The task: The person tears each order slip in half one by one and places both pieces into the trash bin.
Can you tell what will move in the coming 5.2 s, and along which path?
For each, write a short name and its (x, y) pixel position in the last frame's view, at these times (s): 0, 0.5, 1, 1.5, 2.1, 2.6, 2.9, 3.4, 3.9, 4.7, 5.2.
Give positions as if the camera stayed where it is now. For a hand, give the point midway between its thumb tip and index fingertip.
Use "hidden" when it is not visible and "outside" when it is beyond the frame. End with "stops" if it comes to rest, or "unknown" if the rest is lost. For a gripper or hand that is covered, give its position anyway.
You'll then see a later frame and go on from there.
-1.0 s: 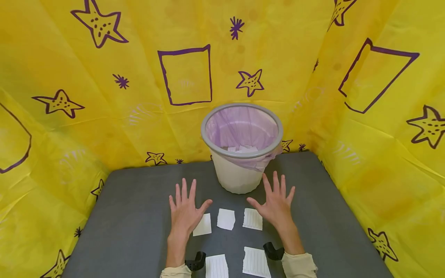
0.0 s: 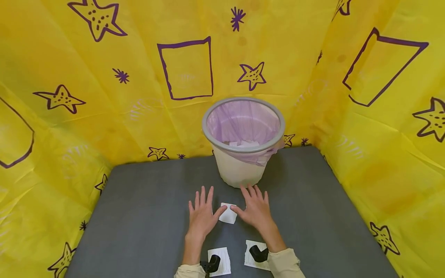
white paper order slip: (228, 213) (228, 213) (228, 213) (228, 213) (228, 213) (224, 193) (224, 180) (225, 168) (227, 165) (183, 166) (175, 170)
torn half of white paper slip: hidden hidden hidden hidden hidden hidden hidden hidden hidden (271, 159) (294, 161)
left hand: (216, 198) (218, 201) (221, 204) (224, 206) (223, 210) (221, 188) (219, 174) (220, 154) (217, 153) (175, 155) (165, 160)
right hand: (234, 197) (226, 205) (226, 210) (226, 211) (228, 212) (225, 190) (224, 175) (225, 157) (226, 152) (269, 147) (296, 150)

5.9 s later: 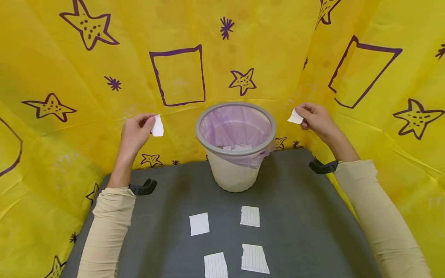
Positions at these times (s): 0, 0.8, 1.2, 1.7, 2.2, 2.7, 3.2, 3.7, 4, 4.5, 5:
white paper order slip: (158, 127) (209, 116) (227, 115) hidden hidden hidden hidden hidden hidden hidden hidden
torn half of white paper slip: (296, 117) (255, 116) (241, 119) hidden hidden hidden hidden hidden hidden hidden hidden
left hand: (152, 116) (205, 104) (224, 104) (220, 97) (179, 107) (160, 134) (163, 169) (182, 188) (197, 190) (210, 195) (204, 196)
right hand: (293, 111) (252, 107) (239, 109) (235, 104) (275, 103) (297, 131) (288, 163) (277, 182) (264, 185) (245, 193) (235, 195)

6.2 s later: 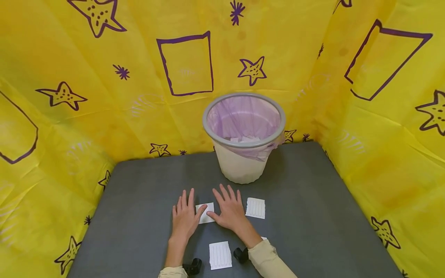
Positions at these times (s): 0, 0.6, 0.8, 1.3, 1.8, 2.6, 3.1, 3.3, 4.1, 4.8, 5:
white paper order slip: (205, 213) (205, 213) (204, 209) (208, 211) (217, 195) (219, 188) (219, 182) (218, 184) (195, 198) (186, 178) (185, 176)
torn half of white paper slip: hidden hidden hidden hidden hidden hidden hidden hidden (260, 191) (285, 165) (285, 165)
left hand: (196, 199) (199, 210) (200, 211) (202, 207) (209, 188) (211, 183) (207, 182) (208, 183) (188, 193) (179, 173) (178, 168)
right hand: (207, 203) (203, 211) (204, 211) (204, 204) (212, 187) (215, 181) (220, 177) (221, 177) (257, 182) (281, 158) (284, 156)

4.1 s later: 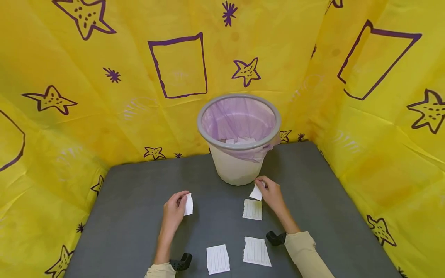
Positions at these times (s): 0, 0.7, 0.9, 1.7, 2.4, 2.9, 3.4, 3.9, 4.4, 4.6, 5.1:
white paper order slip: (188, 204) (180, 183) (179, 180) (174, 131) (225, 124) hidden hidden hidden hidden hidden hidden
torn half of white paper slip: (257, 192) (280, 166) (281, 166) (292, 120) (247, 124) hidden hidden hidden hidden hidden hidden
left hand: (183, 197) (174, 176) (173, 171) (167, 123) (221, 115) (225, 110) (190, 111) (165, 119) (172, 152) unknown
right hand: (253, 183) (277, 159) (280, 157) (286, 111) (241, 111) (238, 106) (273, 104) (294, 110) (288, 138) (287, 146) (277, 174)

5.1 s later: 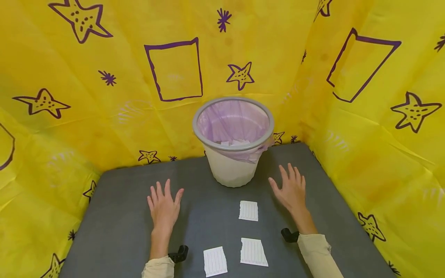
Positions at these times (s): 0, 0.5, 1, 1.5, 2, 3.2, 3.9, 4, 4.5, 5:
lined white paper order slip: (248, 211) (248, 211) (248, 211) (248, 211) (249, 209) (241, 196) (234, 189) (234, 187) (232, 184) (209, 175)
left hand: (174, 186) (198, 189) (218, 195) (238, 200) (244, 202) (235, 191) (229, 178) (229, 178) (218, 174) (200, 163)
right hand: (272, 175) (255, 186) (248, 191) (250, 200) (248, 205) (238, 192) (232, 179) (232, 178) (232, 173) (245, 168)

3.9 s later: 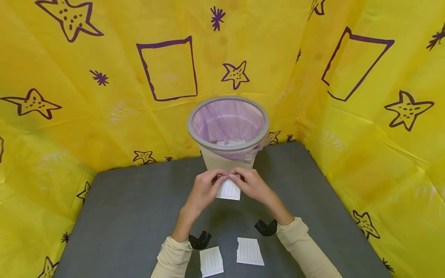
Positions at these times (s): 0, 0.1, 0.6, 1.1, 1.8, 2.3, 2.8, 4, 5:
lined white paper order slip: (229, 189) (229, 187) (227, 184) (203, 175) (167, 150) (157, 127) (193, 104) hidden hidden
torn half of lined paper slip: hidden hidden hidden (245, 179) (292, 141) (294, 125) (264, 111) hidden hidden
left hand: (224, 178) (224, 178) (213, 174) (194, 163) (159, 138) (148, 111) (189, 87) (204, 99) (158, 134)
right hand: (227, 179) (227, 178) (227, 174) (241, 168) (288, 131) (290, 111) (256, 97) (236, 103) (282, 118)

